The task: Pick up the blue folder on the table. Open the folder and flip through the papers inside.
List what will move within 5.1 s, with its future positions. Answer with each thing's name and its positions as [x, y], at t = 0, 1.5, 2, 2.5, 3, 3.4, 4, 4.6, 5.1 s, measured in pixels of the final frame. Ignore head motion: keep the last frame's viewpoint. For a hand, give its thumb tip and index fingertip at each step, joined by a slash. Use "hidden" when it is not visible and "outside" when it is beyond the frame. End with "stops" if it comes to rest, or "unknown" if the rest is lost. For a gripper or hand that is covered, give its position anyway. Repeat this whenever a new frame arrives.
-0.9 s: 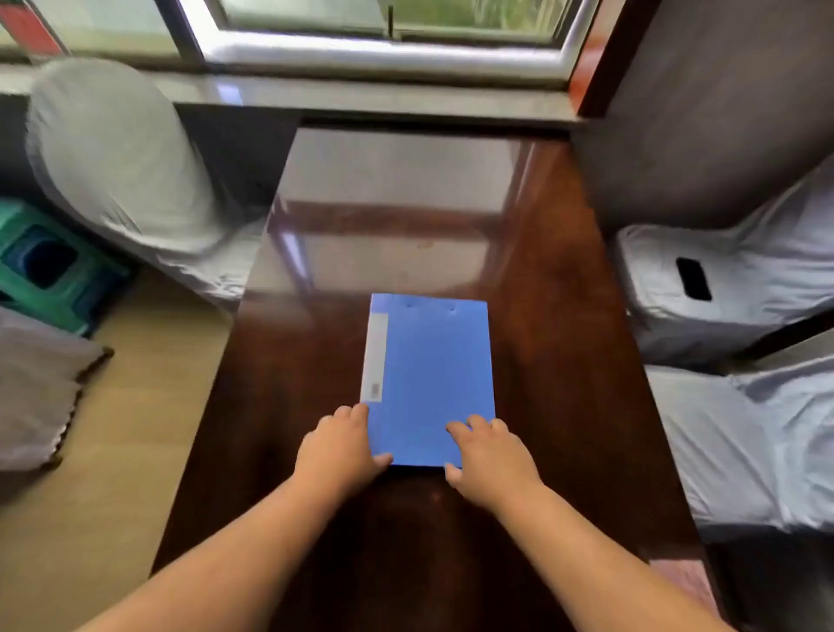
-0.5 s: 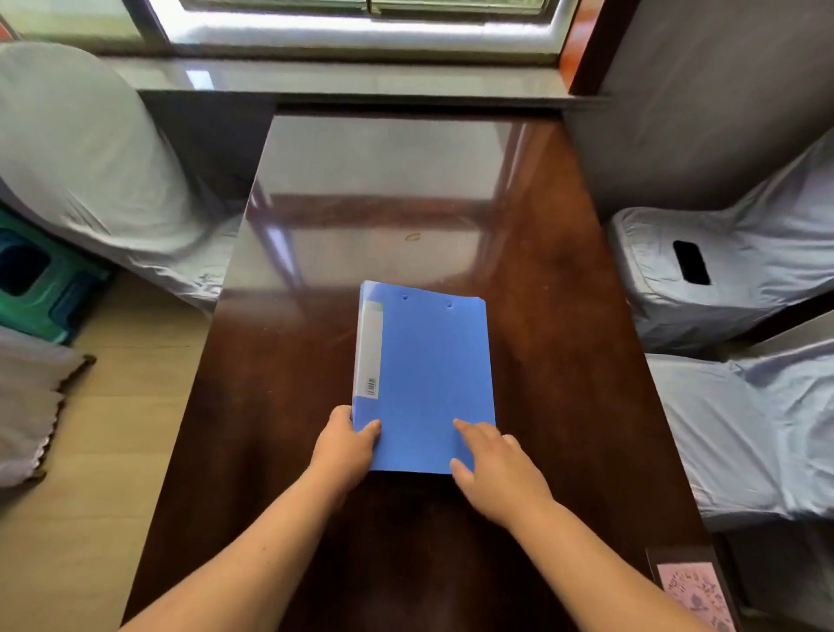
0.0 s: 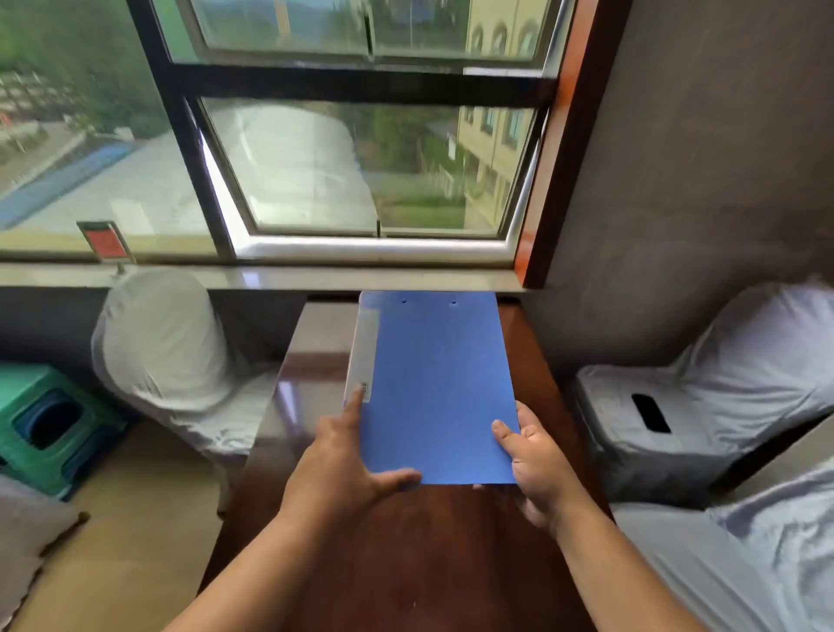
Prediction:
blue folder: [431, 388] [335, 302] [359, 288] [338, 276] [348, 276] [347, 269] [346, 253] [363, 243] [409, 261]
clipped bunch of menu pages: hidden [442, 305] [430, 274] [371, 264] [385, 255] [373, 256] [369, 235] [384, 234] [427, 251]
left hand: [419, 476]/[357, 380] [477, 405]/[428, 335] [313, 298]/[325, 331] [454, 375]/[417, 334] [321, 296]/[331, 318] [328, 328]/[301, 336] [356, 299]/[351, 329] [297, 350]/[307, 389] [355, 370]/[328, 290]
right hand: [494, 423]/[483, 405] [510, 365]/[488, 351] [559, 345]/[526, 338] [546, 335]/[513, 325] [562, 328]/[522, 324] [569, 321]/[529, 315] [567, 313]/[522, 311] [589, 303]/[541, 296] [549, 317]/[514, 308]

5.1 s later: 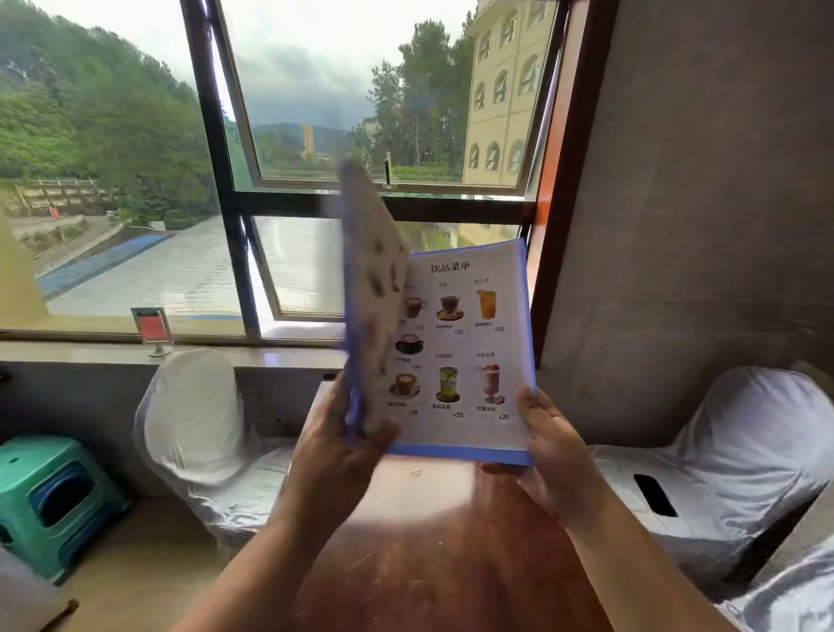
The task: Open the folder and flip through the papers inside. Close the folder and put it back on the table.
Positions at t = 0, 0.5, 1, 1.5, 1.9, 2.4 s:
blue folder: [424, 349] [432, 325] [465, 500] outside outside outside
left hand: [390, 422]/[373, 369] [364, 382]/[353, 381] [417, 583]/[404, 552] outside outside outside
right hand: [521, 389]/[498, 383] [506, 374]/[497, 357] [540, 557]/[534, 547] outside outside outside

